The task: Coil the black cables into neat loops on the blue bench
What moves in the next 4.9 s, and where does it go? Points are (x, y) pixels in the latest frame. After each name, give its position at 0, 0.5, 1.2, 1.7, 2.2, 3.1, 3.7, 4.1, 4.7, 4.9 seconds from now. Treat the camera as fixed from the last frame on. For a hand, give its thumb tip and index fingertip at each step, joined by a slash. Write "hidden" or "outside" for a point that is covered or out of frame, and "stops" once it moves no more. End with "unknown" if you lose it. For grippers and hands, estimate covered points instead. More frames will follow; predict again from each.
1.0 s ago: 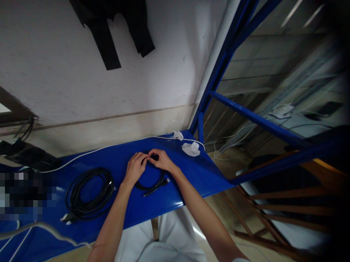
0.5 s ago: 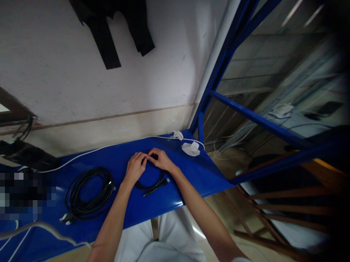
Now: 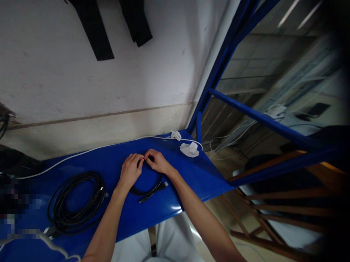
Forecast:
coiled black cable: (146, 179) (145, 178) (145, 176) (146, 177) (148, 180) (145, 181) (139, 180) (80, 196) (80, 202) (69, 198)
bundle of black cable coils: (77, 202) (77, 202) (77, 202) (77, 202) (77, 202) (77, 202) (77, 202) (77, 202) (78, 208) (68, 204)
left hand: (142, 160)/(145, 159) (141, 160)/(143, 161) (143, 161)/(145, 161) (143, 161)/(143, 160) (146, 162)/(146, 160) (145, 162)/(146, 161) (139, 159)/(140, 159) (93, 169)/(91, 169) (84, 179)/(83, 177) (77, 173)/(76, 170)
right hand: (146, 158)/(145, 159) (146, 157)/(145, 159) (145, 156)/(145, 158) (144, 158)/(143, 159) (142, 159)/(146, 160) (153, 201)/(148, 186) (149, 198)/(147, 197) (93, 217)/(94, 209) (87, 220)/(84, 220) (72, 221)/(70, 217)

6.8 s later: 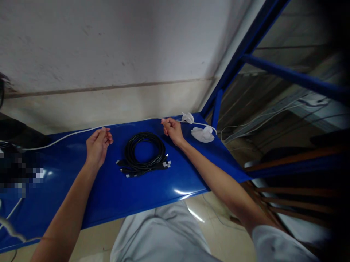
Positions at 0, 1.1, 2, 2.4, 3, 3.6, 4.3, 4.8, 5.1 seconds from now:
left hand: (107, 128)/(110, 130) (113, 130)/(116, 133) (96, 128)/(99, 129) (99, 130)/(103, 131) (100, 136)/(99, 135) stops
right hand: (163, 118)/(164, 125) (155, 132)/(164, 135) (171, 128)/(168, 130) (175, 123)/(175, 126) (178, 118)/(182, 123) stops

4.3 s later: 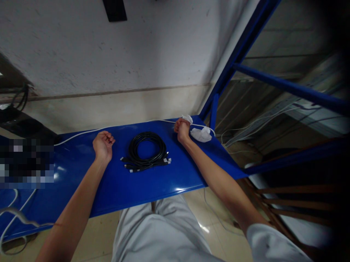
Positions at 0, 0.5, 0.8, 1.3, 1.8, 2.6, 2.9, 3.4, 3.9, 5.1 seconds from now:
left hand: (107, 135)/(107, 133) (107, 135)/(107, 133) (107, 135)/(107, 133) (107, 135)/(107, 133) (108, 134)/(108, 133) (107, 134)/(108, 133) (108, 134)/(109, 133) (107, 132)/(108, 130) (116, 132)/(116, 129) (138, 142)/(134, 144)
right hand: (177, 120)/(181, 124) (177, 120)/(180, 124) (177, 120)/(181, 124) (174, 121)/(175, 124) (158, 168)/(150, 158) (153, 167)/(151, 160) (154, 165)/(151, 153) (173, 114)/(173, 126) unknown

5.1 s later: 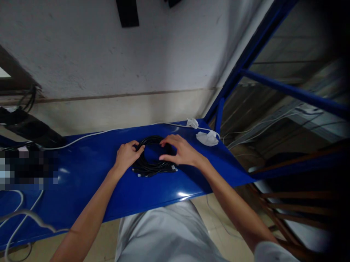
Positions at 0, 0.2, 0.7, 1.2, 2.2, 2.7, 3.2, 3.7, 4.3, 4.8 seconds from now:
coiled black cable: (152, 153) (153, 153) (171, 148) (172, 147) (173, 143) (173, 146) (172, 147) (177, 138) (149, 133) (128, 151)
bundle of black cable coils: (153, 156) (153, 157) (171, 151) (171, 150) (172, 147) stops
left hand: (144, 146)/(140, 148) (145, 145)/(141, 147) (149, 146)/(149, 146) (144, 143)/(145, 146) (139, 142)/(140, 144) (140, 142)/(141, 144) (157, 136)/(154, 134) (167, 131)/(164, 130) (141, 118)/(138, 122) (119, 137)/(115, 134)
right hand: (159, 157)/(160, 146) (158, 174)/(158, 162) (180, 163)/(177, 156) (177, 162)/(171, 158) (176, 148)/(174, 146) (171, 152)/(175, 151) (179, 142)/(179, 139) (188, 132)/(187, 131) (161, 115)/(161, 124) (135, 136)/(138, 144)

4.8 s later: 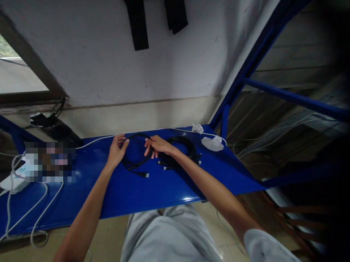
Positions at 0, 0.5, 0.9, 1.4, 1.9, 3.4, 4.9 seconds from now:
left hand: (130, 139)/(126, 136) (145, 168)/(138, 167) (140, 166)/(139, 167) (137, 142)/(135, 143) (127, 132)/(128, 130) (139, 139)/(140, 137) (140, 141)/(139, 141)
right hand: (143, 139)/(146, 146) (149, 138)/(150, 146) (149, 138)/(150, 144) (150, 140)/(153, 141) (151, 140)/(153, 141) (148, 143)/(149, 141) (148, 143)/(149, 143)

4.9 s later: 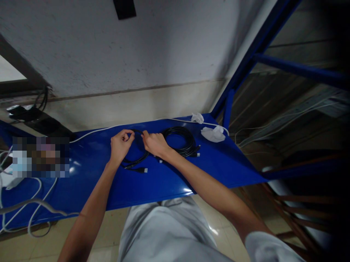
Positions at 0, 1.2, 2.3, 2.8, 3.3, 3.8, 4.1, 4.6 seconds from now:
coiled black cable: hidden hidden hidden (177, 143) (178, 143) (178, 142) (181, 127) (144, 109)
left hand: (133, 134)/(134, 134) (110, 124)/(107, 133) (91, 128)/(97, 133) (105, 138)/(102, 140) (107, 132)/(106, 133) (109, 131)/(108, 131) (110, 130)/(110, 131) (133, 134)/(134, 130)
right hand: (142, 136)/(144, 135) (143, 138)/(145, 136) (144, 137)/(143, 134) (173, 148)/(173, 141) (180, 152)/(177, 151) (179, 153)/(178, 151) (184, 137)/(184, 132) (150, 131)/(141, 124)

